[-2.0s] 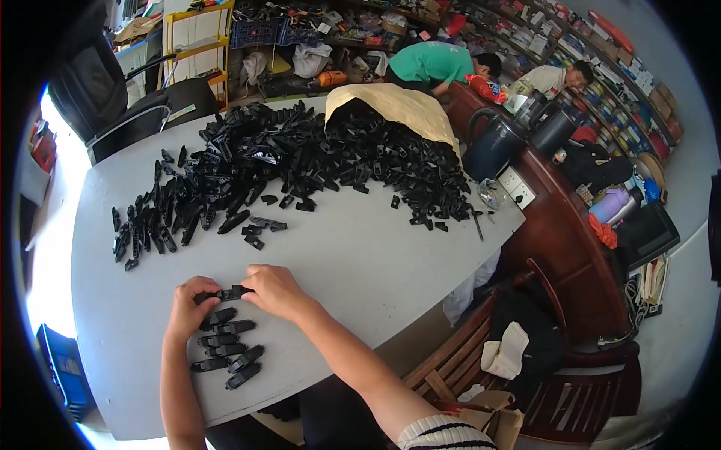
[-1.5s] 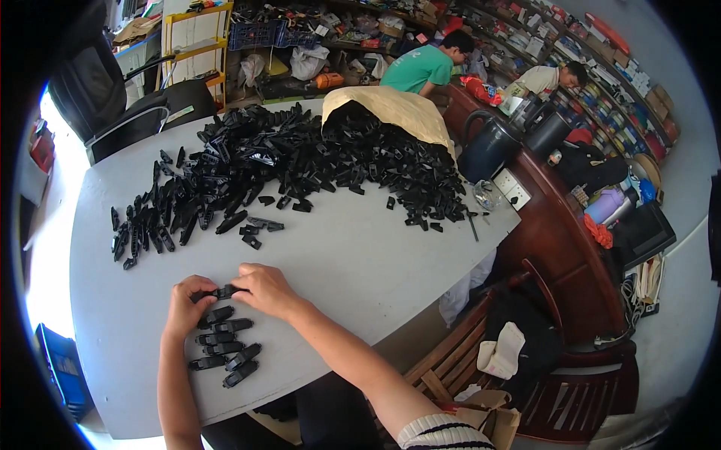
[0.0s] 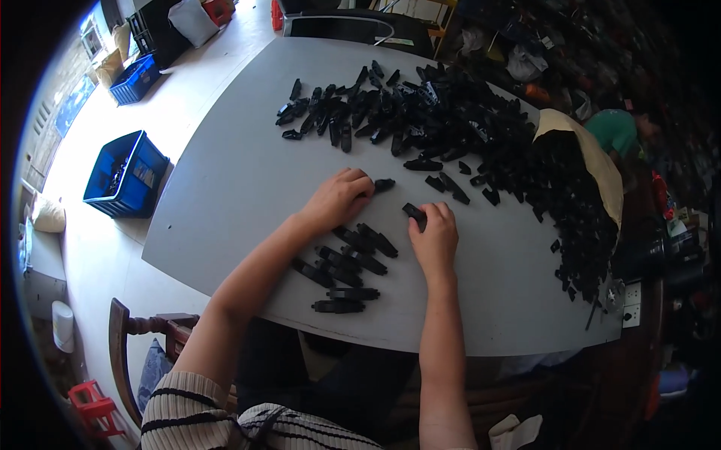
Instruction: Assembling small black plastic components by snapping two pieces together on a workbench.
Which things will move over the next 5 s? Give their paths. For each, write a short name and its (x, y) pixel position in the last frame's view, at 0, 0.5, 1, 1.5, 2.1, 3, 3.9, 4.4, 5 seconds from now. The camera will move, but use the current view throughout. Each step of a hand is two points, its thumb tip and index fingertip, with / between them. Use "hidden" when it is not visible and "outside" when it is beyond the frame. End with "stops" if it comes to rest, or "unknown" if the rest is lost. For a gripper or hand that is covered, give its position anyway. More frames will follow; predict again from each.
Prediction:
black plastic clip: (380, 186) (371, 211) (374, 211) (374, 214) (376, 218) (378, 232) stops
small black plastic cap: (415, 214) (408, 208) (394, 212) (392, 220) hidden hidden hidden hidden hidden
black plastic clip: (454, 188) (454, 188) (454, 188) (454, 188) (454, 188) (454, 188) (420, 170) (388, 195) (391, 208)
small black plastic cap: (435, 183) (435, 183) (435, 183) (435, 183) (435, 183) hidden hidden (435, 193) (422, 216)
left hand: (361, 199)/(366, 189) (379, 221)/(383, 204) (364, 214)/(373, 200) (360, 217)/(366, 206) (362, 222)/(369, 210) (387, 192)/(397, 190) (406, 177)/(414, 164) (376, 205)/(385, 191) (379, 209)/(389, 200)
right hand: (414, 219)/(422, 207) (407, 216)/(413, 205) (395, 221)/(401, 212) (391, 232)/(398, 223) (424, 205)/(436, 186) (417, 209)/(424, 180) (414, 204)/(413, 195) (432, 202)/(436, 188) (417, 220)/(423, 206)

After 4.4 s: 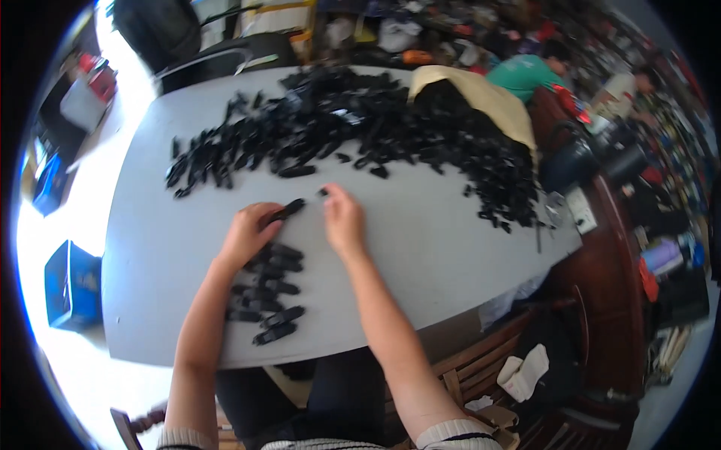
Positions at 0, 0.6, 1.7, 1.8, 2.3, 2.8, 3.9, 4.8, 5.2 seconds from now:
bunch of black plastic clips: (264, 288) (264, 288) (264, 290) (271, 305) hidden hidden hidden hidden hidden
black plastic clip: (282, 213) (286, 223) (270, 253) hidden hidden hidden hidden hidden hidden
small black plastic cap: (324, 192) (322, 218) hidden hidden hidden hidden hidden hidden hidden
left hand: (278, 225)/(280, 209) (281, 228)/(286, 216) (263, 256)/(266, 230) (266, 280)/(266, 251) (247, 358)/(264, 363) (246, 352)/(262, 354) (249, 352)/(261, 354) (324, 168)/(326, 134) (331, 157)/(322, 123)
right hand: (328, 200)/(327, 187) (319, 223)/(320, 208) (280, 238)/(276, 225) (280, 256)/(274, 243) (275, 404)/(257, 389) outside outside (370, 149)/(381, 129) (349, 142)/(365, 118)

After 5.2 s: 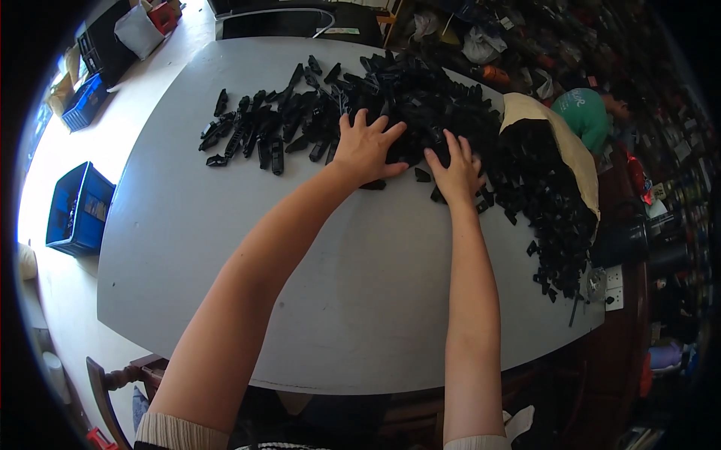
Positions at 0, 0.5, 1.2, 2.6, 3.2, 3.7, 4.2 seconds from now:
heap of black plastic parts: (403, 137) (346, 192) (273, 276) (232, 291) stops
black plastic clip: hidden hidden hidden (233, 386) (243, 382) (242, 408) (242, 408)
small black plastic cap: hidden hidden hidden (300, 330) (300, 330) (299, 327) (327, 337)
left hand: (400, 166)/(401, 124) (335, 221)/(335, 176) (241, 246)/(241, 225) (266, 363)/(265, 352) (266, 365)/(269, 352) (269, 330)/(274, 314) (269, 327)/(284, 309)
right hand: (424, 153)/(446, 132) (365, 201)/(388, 168) (346, 252)/(348, 230) (301, 357)/(291, 332) (307, 367)/(304, 350) (303, 326)/(306, 312) (333, 340)/(330, 313)

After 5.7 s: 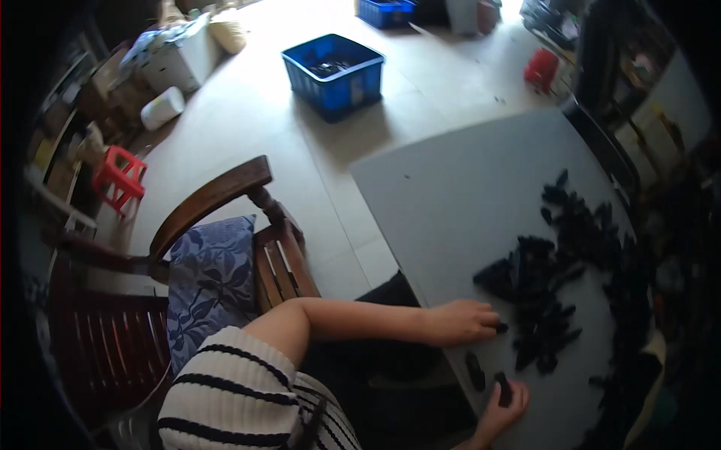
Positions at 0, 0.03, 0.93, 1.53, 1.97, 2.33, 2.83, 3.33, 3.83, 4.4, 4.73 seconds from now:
black plastic clip: (499, 327) (500, 331) (481, 352) hidden hidden hidden hidden hidden hidden hidden hidden
black plastic clip: hidden hidden hidden (515, 321) (491, 341) (489, 348) (475, 353) stops
black plastic clip: hidden hidden hidden hidden hidden hidden hidden (518, 310) (495, 331) (493, 331) (497, 345)
left hand: (475, 334)/(489, 330) (474, 339)/(490, 334) (475, 346)/(485, 337) (487, 319)/(509, 309) (469, 343)/(482, 337) (470, 348)/(482, 342) (524, 306)/(525, 302) (506, 315)/(518, 303) (487, 327)/(495, 318) (472, 330)/(487, 325) (480, 332)/(494, 325)
right hand: (501, 384)/(511, 380) (500, 385)/(509, 382) (492, 357)/(505, 349) (468, 364)/(486, 350) (480, 364)/(495, 355) (474, 362)/(492, 352) (491, 345)/(498, 327) (502, 345)/(513, 327) (505, 347)/(516, 338) (483, 344)/(498, 329) (501, 345)/(518, 336)

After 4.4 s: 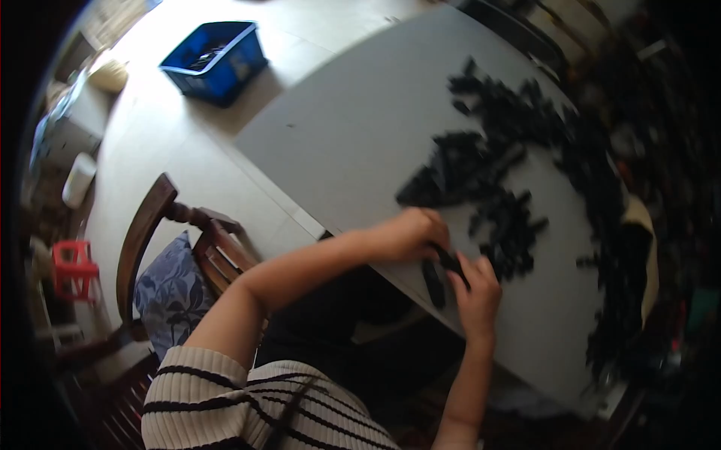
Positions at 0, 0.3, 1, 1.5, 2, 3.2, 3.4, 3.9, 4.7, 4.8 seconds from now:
black plastic clip: (447, 260) (454, 275) (446, 295) (446, 295) (446, 295) hidden hidden hidden hidden hidden
black plastic clip: hidden hidden hidden (461, 274) (446, 271) (426, 302) stops
black plastic clip: hidden hidden hidden hidden hidden (478, 276) (461, 264) (456, 273) (438, 289) (438, 289)
small black plastic cap: hidden hidden hidden hidden hidden (524, 296) (501, 281) (474, 293) hidden hidden
left hand: (432, 263)/(446, 253) (440, 264)/(452, 251) (431, 225)/(452, 209) (417, 260)/(429, 246) (406, 260)/(420, 249) (471, 273)/(482, 263) (449, 274)/(462, 261) (438, 270)/(447, 263) (416, 208)/(425, 202) (416, 210)/(425, 203)
right hand: (450, 274)/(459, 253) (469, 269)/(484, 255) (447, 279)/(451, 263) (444, 275)/(460, 264) (438, 277)/(448, 264) (516, 292)/(527, 276) (492, 283)/(499, 268) (461, 292)/(472, 277) (463, 276)/(465, 266) (464, 276)/(467, 266)

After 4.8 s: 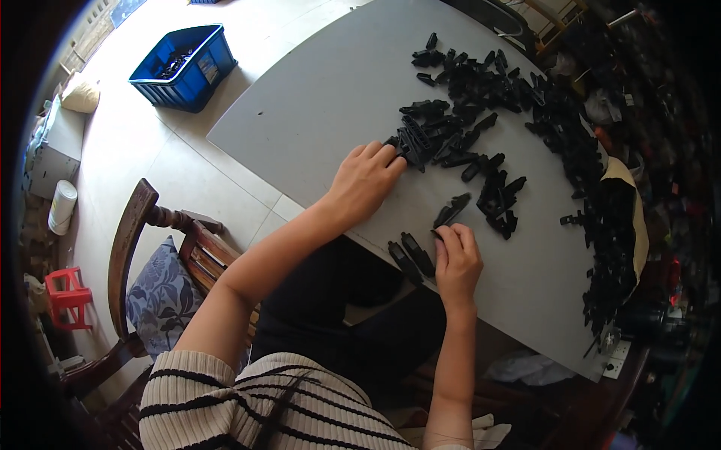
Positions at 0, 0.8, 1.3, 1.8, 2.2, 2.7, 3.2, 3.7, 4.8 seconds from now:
black plastic clip: hidden (424, 214) (408, 240) (420, 263) (420, 263) (420, 263) hidden hidden hidden
small black plastic cap: (438, 233) (423, 261) (431, 259) hidden hidden hidden hidden hidden hidden
black plastic clip: (452, 210) (452, 210) (452, 210) (452, 210) (447, 230) (449, 240) (439, 251) (407, 256) (407, 256)
small black plastic cap: hidden hidden hidden hidden (513, 237) (465, 263) (451, 266) hidden hidden
black plastic clip: hidden (426, 180) (426, 180) (426, 180) (426, 180) (426, 180) (426, 180) (441, 202) (431, 261)
left hand: (385, 176)/(394, 168) (399, 221)/(406, 210) (396, 247)/(406, 234) (421, 247)/(436, 226) (424, 238)/(433, 217) (424, 246)/(435, 235) (413, 249)/(424, 239) (432, 210)/(435, 193) (377, 165)/(400, 154)
right hand: (444, 237)/(445, 226) (416, 264)/(424, 256) (420, 266)/(433, 250) (491, 238)/(501, 225) (513, 244)/(519, 234) (453, 264)/(464, 244) (431, 261)/(443, 246) (488, 232)/(492, 213) (502, 236)/(508, 222)

